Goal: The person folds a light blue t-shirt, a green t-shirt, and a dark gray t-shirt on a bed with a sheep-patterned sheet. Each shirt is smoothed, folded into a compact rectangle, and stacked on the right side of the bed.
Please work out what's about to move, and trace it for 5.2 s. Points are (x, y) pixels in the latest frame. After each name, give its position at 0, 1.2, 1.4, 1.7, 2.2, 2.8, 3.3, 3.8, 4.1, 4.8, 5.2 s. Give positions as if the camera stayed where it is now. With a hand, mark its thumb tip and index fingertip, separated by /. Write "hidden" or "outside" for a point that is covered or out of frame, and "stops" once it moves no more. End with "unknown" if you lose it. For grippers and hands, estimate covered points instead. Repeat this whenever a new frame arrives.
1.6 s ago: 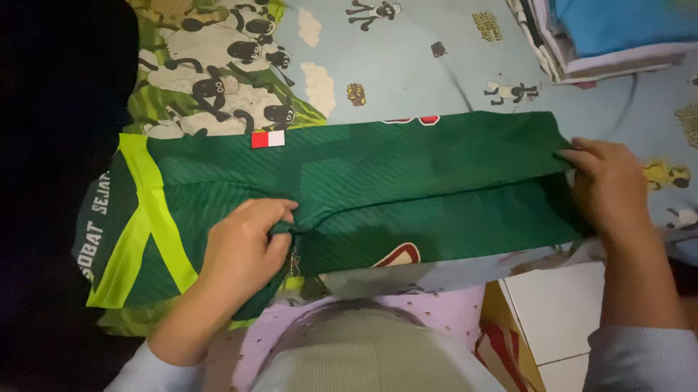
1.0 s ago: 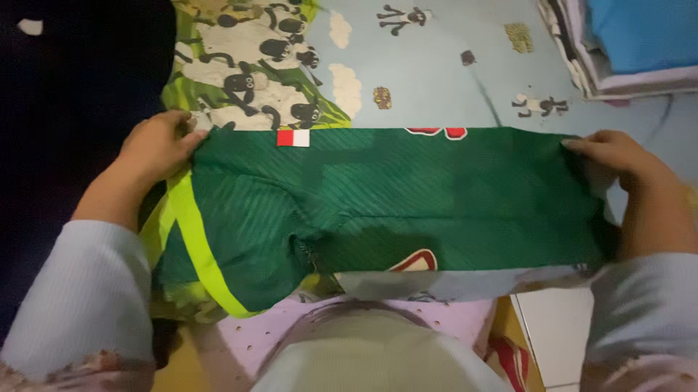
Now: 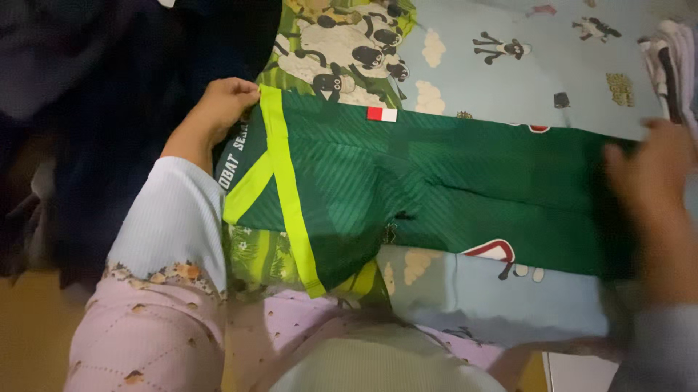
green jersey with neon trim: (420, 185) (436, 183) (437, 177) (443, 178) (438, 181) (448, 182) (442, 178) (439, 182) (442, 181) (449, 175) (445, 173)
left hand: (260, 94)/(260, 92) (261, 96)/(270, 93) (266, 116)/(279, 101) (327, 315)/(354, 255) (331, 289)/(361, 253) (332, 269)/(339, 243) (316, 127)/(334, 139) (317, 147)/(312, 112) (337, 150)/(341, 121) (310, 187)/(333, 160) (296, 205)/(330, 172)
right hand: (595, 148)/(629, 117) (344, 319)/(329, 297) (388, 295)/(375, 272) (408, 284)/(404, 253) (404, 279)/(400, 240) (443, 234)/(434, 218) (443, 158)/(439, 154) (432, 168)/(424, 148) (406, 172)/(406, 141) (390, 210)/(375, 167) (402, 208)/(381, 177)

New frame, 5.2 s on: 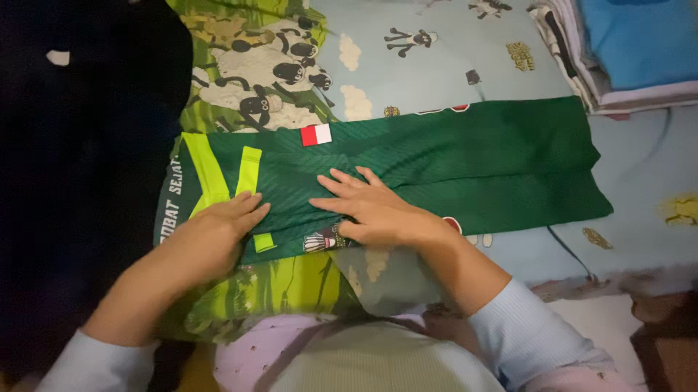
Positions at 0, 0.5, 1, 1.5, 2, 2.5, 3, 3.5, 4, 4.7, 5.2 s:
green jersey with neon trim: (376, 177) (375, 178) (368, 181) (357, 176) (364, 176) (359, 183) (355, 179) (342, 179) (336, 180) (331, 185) (350, 182)
left hand: (237, 245)/(265, 203) (261, 157)/(247, 129) (359, 156)/(361, 144) (437, 191)/(458, 166) (460, 212)/(471, 176) (461, 211)/(470, 176) (435, 146)/(438, 136) (464, 166)/(427, 131) (461, 166)/(460, 147) (473, 244)/(469, 186) (397, 265)/(408, 228)
right hand: (344, 221)/(317, 196) (399, 189)/(401, 146) (552, 164)/(543, 136) (589, 179)/(580, 138) (519, 126)/(535, 100) (567, 169)/(586, 175) (515, 139)/(526, 113) (498, 115)/(494, 100) (453, 134)/(456, 109) (431, 144)/(431, 115) (420, 189)/(439, 143)

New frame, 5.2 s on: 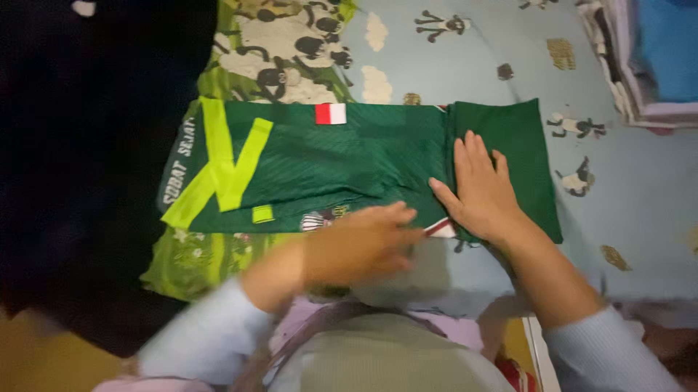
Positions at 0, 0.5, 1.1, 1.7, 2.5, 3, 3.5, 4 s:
green jersey with neon trim: (360, 169) (370, 173) (352, 170) (366, 177) (414, 199) (412, 191) (390, 128) (395, 129)
left hand: (398, 259)/(414, 222) (219, 102)/(205, 100) (202, 102)/(198, 107) (273, 28)/(284, 41) (450, 115)/(451, 108) (420, 123)/(409, 121) (340, 94)/(334, 88) (321, 164)/(316, 171)
right hand: (431, 184)/(457, 139) (262, 247)/(249, 195) (211, 233)/(193, 181) (303, 225)/(304, 183) (500, 235)/(489, 219) (487, 218)/(503, 194) (458, 68)/(480, 42) (447, 195)/(462, 174)

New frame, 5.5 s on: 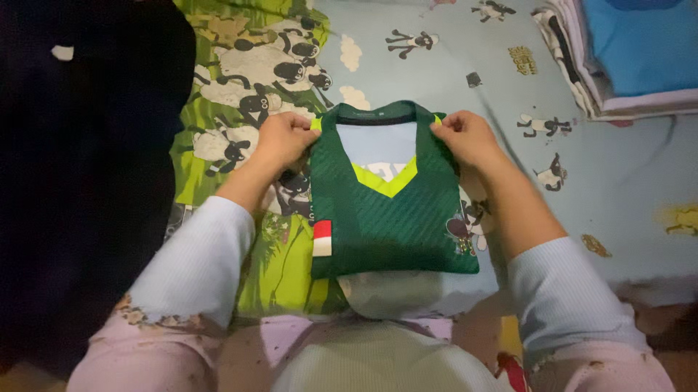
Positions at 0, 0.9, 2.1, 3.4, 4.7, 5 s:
green jersey with neon trim: (387, 194) (380, 189) (387, 183) outside (646, 40) (656, 40)
left hand: (317, 133)/(307, 129) (375, 190)/(350, 147) (316, 166)/(317, 166) (630, 7)/outside (618, 95)/(598, 67) (573, 99)/(574, 70)
right hand: (435, 130)/(443, 130) (380, 158)/(411, 119) (449, 165)/(449, 162) outside outside (636, 54)/(678, 25)

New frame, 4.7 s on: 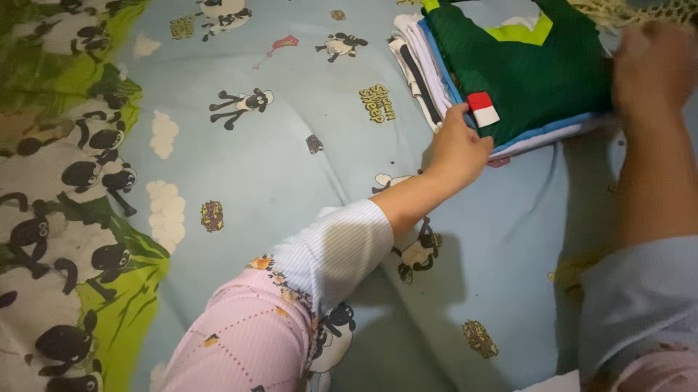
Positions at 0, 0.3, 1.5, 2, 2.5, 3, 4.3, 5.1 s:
green jersey with neon trim: (523, 60) (532, 62) hidden hidden hidden hidden (454, 126) (454, 126)
dark gray t-shirt: hidden hidden outside outside outside (55, 310) (185, 283) (140, 289)
left hand: (490, 138)/(466, 102) (435, 150)/(433, 114) (40, 254)/outside outside outside (166, 340)/(175, 290) (111, 214)/(111, 171) (78, 268)/(91, 229)
right hand: (624, 44)/(639, 40) (511, 80)/(554, 40) (184, 250)/(194, 210) (197, 243)/(199, 207) (208, 246)/(206, 210) (224, 209)/(220, 193) (350, 258)/(370, 241) (171, 318)/(197, 251)

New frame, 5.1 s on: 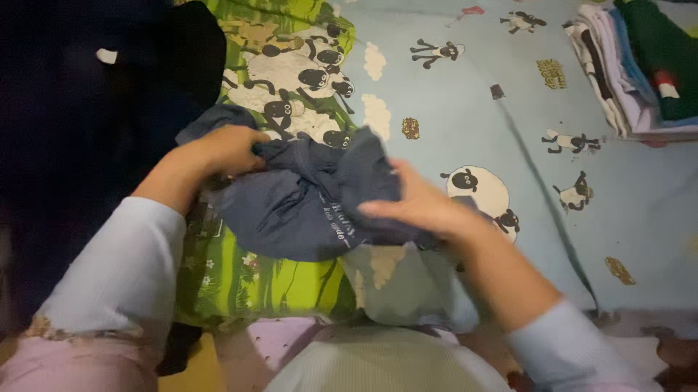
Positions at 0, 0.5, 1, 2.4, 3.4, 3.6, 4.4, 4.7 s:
dark gray t-shirt: (316, 191) (599, 83) (434, 154) (371, 184) (371, 193) (390, 206) (392, 211) (387, 216)
left hand: (263, 168)/(272, 141) (460, 19)/(461, 9) unknown
right hand: (369, 206)/(378, 166) (635, 152)/(687, 132) (379, 296)/(359, 260) (623, 211)/(626, 198) (590, 161)/(592, 159) (656, 220)/(650, 217) (527, 95)/(536, 109) (517, 83)/(525, 89)

